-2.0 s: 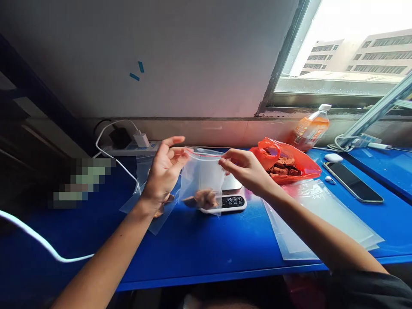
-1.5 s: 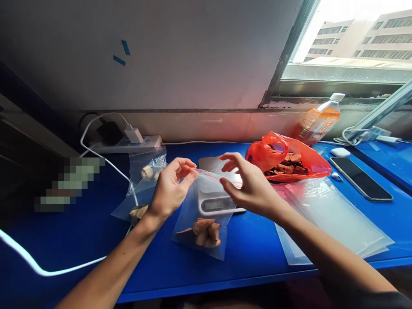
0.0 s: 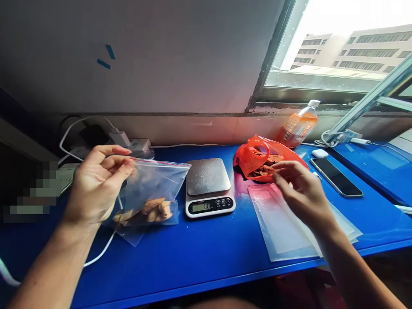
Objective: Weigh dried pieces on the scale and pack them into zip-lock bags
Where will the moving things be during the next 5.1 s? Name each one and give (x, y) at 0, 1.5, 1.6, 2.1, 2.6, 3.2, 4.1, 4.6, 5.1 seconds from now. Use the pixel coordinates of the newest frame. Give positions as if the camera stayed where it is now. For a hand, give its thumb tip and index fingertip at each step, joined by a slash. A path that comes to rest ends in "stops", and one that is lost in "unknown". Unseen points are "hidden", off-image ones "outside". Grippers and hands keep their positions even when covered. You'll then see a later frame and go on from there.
clear zip-lock bag with tan dried pieces: (153, 193) (146, 180) (146, 180) (144, 183) stops
pair of tan and dark dried pieces: hidden hidden hidden (250, 200) (207, 178) stops
left hand: (138, 162)/(128, 153) (141, 162)/(144, 158) (142, 162)/(145, 159) (163, 170)/(166, 166) (168, 181)/(171, 169) (184, 185)/(192, 185) (183, 190)/(191, 189) stops

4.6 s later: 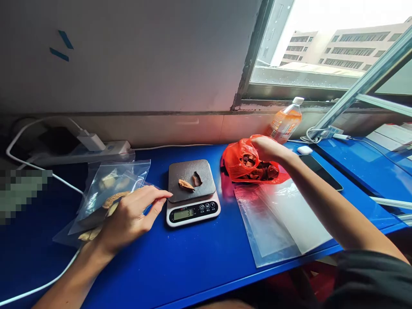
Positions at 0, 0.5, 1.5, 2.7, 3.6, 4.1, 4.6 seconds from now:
right hand: (250, 152)/(253, 154) (249, 154)/(250, 152) (208, 171)/(209, 170) (251, 162)/(247, 158) (244, 137)/(238, 134) (236, 159)/(234, 158) (238, 157)/(233, 157)

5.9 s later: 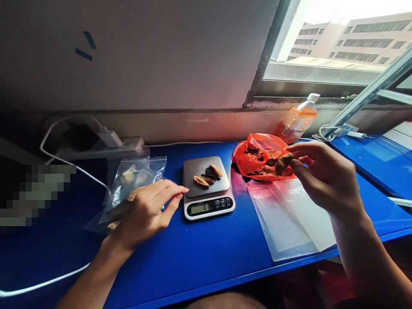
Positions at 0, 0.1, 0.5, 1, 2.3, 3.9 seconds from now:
empty clear zip-lock bag: hidden hidden hidden hidden (271, 227) (280, 238)
brown dried piece: (283, 163) (268, 173) (230, 167) (208, 172) stops
left hand: (179, 196)/(187, 194) (180, 196)/(188, 195) (177, 195)/(185, 194) (179, 193)/(186, 193) (180, 193)/(186, 191) (253, 232)/(255, 229)
right hand: (286, 164)/(282, 154) (273, 174)/(265, 165) (233, 165)/(222, 164) (221, 160)/(217, 160) (263, 181)/(256, 178) unknown

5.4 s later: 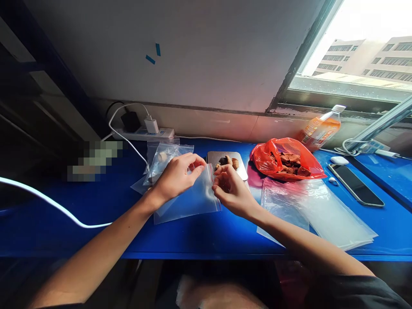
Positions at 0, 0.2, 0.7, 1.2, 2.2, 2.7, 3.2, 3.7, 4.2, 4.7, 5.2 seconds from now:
clear zip-lock bag with red seal: (188, 196) (188, 195) (185, 201) (183, 187) (186, 190) (187, 185) (186, 176) (186, 177) (181, 181) (196, 164) (208, 176)
left hand: (205, 166)/(206, 169) (204, 166)/(206, 168) (201, 170)/(202, 173) (213, 189)/(203, 195) (203, 191)/(198, 201) (208, 208)/(216, 184) (206, 197)/(206, 159) (206, 195)/(207, 159) (211, 202)/(208, 160) (219, 178)/(201, 140) (201, 148)/(200, 142)
right hand: (213, 190)/(216, 178) (214, 190)/(212, 181) (211, 192)/(209, 190) (212, 191)/(214, 189) (218, 196)/(211, 191) (204, 208)/(209, 172) (217, 174)/(220, 152) (226, 164)/(225, 158) (208, 190)/(196, 180) (214, 172)/(210, 176) (238, 163)/(235, 157)

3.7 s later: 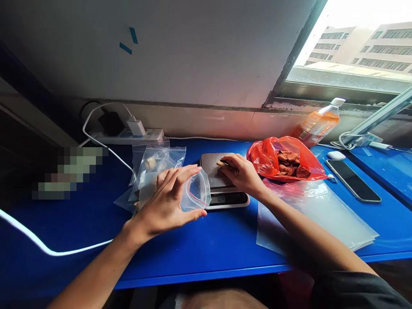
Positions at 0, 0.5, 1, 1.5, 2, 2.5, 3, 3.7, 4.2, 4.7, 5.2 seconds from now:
clear zip-lock bag with red seal: (177, 191) (172, 195) (188, 175) (201, 187) (199, 198) (200, 220) (190, 207) (162, 165) (162, 169) (167, 167) (167, 167)
left hand: (201, 208)/(201, 170) (208, 215)/(201, 171) (215, 190)/(192, 148) (193, 157)/(191, 149) (194, 165)/(186, 158) (207, 179)/(199, 165) (201, 176)/(189, 180) (150, 133)/(153, 129) (179, 160)/(184, 155) (181, 163)/(184, 159) (183, 163)/(185, 159)
right hand: (223, 170)/(220, 162) (203, 204)/(188, 195) (209, 184)/(204, 188) (236, 173)/(232, 165) (230, 179)/(226, 162) (214, 183)/(202, 162) (226, 187)/(215, 170) (291, 153)/(286, 153) (269, 141)/(271, 151) (273, 147)/(276, 146) (312, 145)/(311, 135)

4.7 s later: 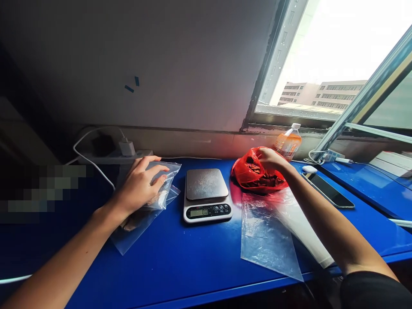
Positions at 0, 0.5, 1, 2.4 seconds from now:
dark dried pieces: hidden (274, 152) (263, 167) (266, 167)
left hand: (166, 175)/(169, 173) (168, 176)/(170, 174) (169, 178)/(171, 175) (172, 181)/(174, 178)
right hand: (253, 162)/(255, 160) (281, 156)/(280, 149) (268, 167)/(265, 160) (266, 171)/(266, 166)

